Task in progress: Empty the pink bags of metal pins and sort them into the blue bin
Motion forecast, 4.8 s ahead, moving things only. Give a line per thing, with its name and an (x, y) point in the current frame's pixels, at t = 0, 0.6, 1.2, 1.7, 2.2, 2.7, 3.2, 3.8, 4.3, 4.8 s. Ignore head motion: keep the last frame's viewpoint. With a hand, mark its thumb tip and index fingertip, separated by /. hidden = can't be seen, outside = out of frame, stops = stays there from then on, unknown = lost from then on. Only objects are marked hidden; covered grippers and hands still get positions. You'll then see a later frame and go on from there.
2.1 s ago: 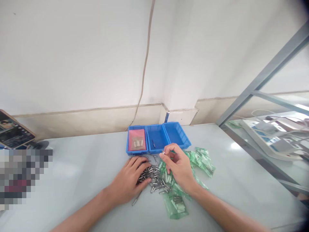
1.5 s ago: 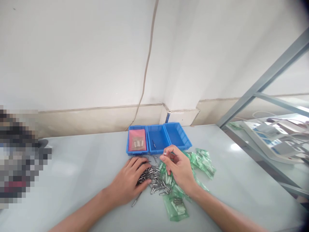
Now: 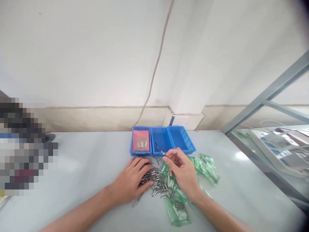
silver metal pin: (163, 153) (163, 152) (159, 157) (159, 154) (158, 159) (159, 158) (158, 141) stops
right hand: (164, 156)/(166, 157) (167, 154)/(163, 156) (161, 159)/(163, 160) (162, 157)/(161, 160) (164, 162)/(160, 161) (164, 157)/(165, 165) (165, 158)/(161, 158) (157, 167)/(157, 171) (163, 163)/(159, 169) (164, 162)/(160, 168)

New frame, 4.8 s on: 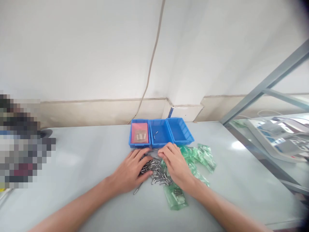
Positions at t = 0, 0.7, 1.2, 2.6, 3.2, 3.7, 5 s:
silver metal pin: hidden (162, 150) (168, 150) (167, 140) (168, 141) (167, 142) (165, 145)
right hand: (163, 152)/(160, 158) (167, 150)/(161, 152) (173, 148)/(167, 152) (172, 142)/(167, 146) (170, 147)/(167, 148) (169, 148)/(166, 149) (167, 149)/(164, 150)

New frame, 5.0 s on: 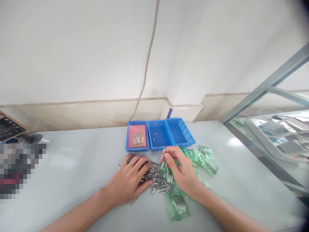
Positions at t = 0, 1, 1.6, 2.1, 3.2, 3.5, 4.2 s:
left hand: (151, 180)/(153, 166) (151, 180)/(148, 171) (151, 175)/(144, 173) (150, 174)/(144, 172) (147, 170)/(142, 172) (146, 168)/(140, 173) (144, 167)/(140, 171)

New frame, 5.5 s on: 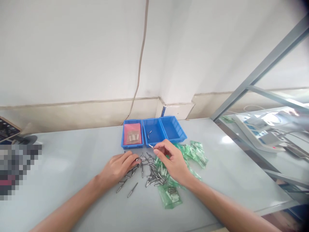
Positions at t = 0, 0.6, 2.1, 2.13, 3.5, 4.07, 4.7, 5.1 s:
pile of metal pins: (143, 168) (143, 168) (142, 172) (142, 172) (140, 172) (143, 173) (143, 175) (144, 176)
silver metal pin: (151, 146) (156, 141) (155, 143) (155, 143) (153, 145) (152, 145) (154, 143) (154, 143)
left hand: (136, 162)/(137, 160) (137, 161)/(140, 157) (133, 161)/(141, 161) (133, 161)/(141, 161) (133, 210)/(135, 165) (148, 205)/(149, 163) (149, 190)/(148, 173) (146, 184)/(146, 177)

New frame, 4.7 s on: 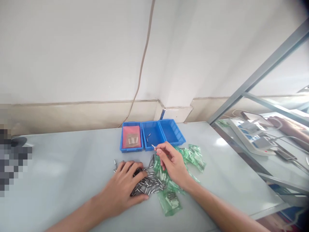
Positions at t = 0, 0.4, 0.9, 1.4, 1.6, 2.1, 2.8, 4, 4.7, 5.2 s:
silver metal pin: (154, 146) (153, 147) (155, 146) (152, 151) (153, 151) (156, 145) (151, 143) (151, 136) stops
left hand: (149, 196)/(147, 177) (146, 189)/(145, 182) (147, 187)/(144, 184) (145, 188)/(145, 185) (144, 189)/(145, 186) (144, 190)/(145, 187) (144, 187)/(145, 184) (143, 184)/(144, 182) (144, 181)/(144, 181) (146, 188)/(145, 174)
right hand: (158, 149)/(156, 152) (158, 149)/(156, 153) (160, 148)/(156, 152) (156, 152)/(156, 154) (156, 151)/(156, 154) (160, 147)/(156, 152) (156, 149)/(153, 149) (151, 168)/(152, 171) (150, 193)/(150, 172) (158, 189)/(154, 170)

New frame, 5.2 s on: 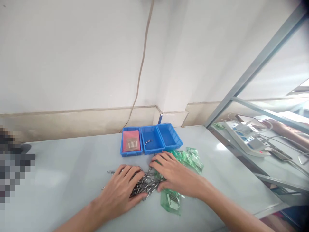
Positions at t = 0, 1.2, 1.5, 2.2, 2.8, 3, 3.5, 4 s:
pile of metal pins: (144, 183) (140, 181) (141, 179) (141, 182) (137, 179) (136, 180) (135, 181) (137, 180)
silver metal pin: hidden hidden hidden hidden hidden hidden (145, 173) (147, 164)
left hand: (146, 190)/(145, 176) (143, 192)/(140, 165) (142, 189)/(140, 167) (146, 204)/(141, 165) (138, 182)/(141, 168) (138, 183)/(142, 171) stops
right hand: (157, 191)/(153, 172) (146, 181)/(147, 168) (147, 182)/(144, 162) (144, 194)/(142, 165) (146, 179)/(145, 172) (145, 177)/(144, 173) (145, 174)/(145, 174) (152, 159)/(151, 162)

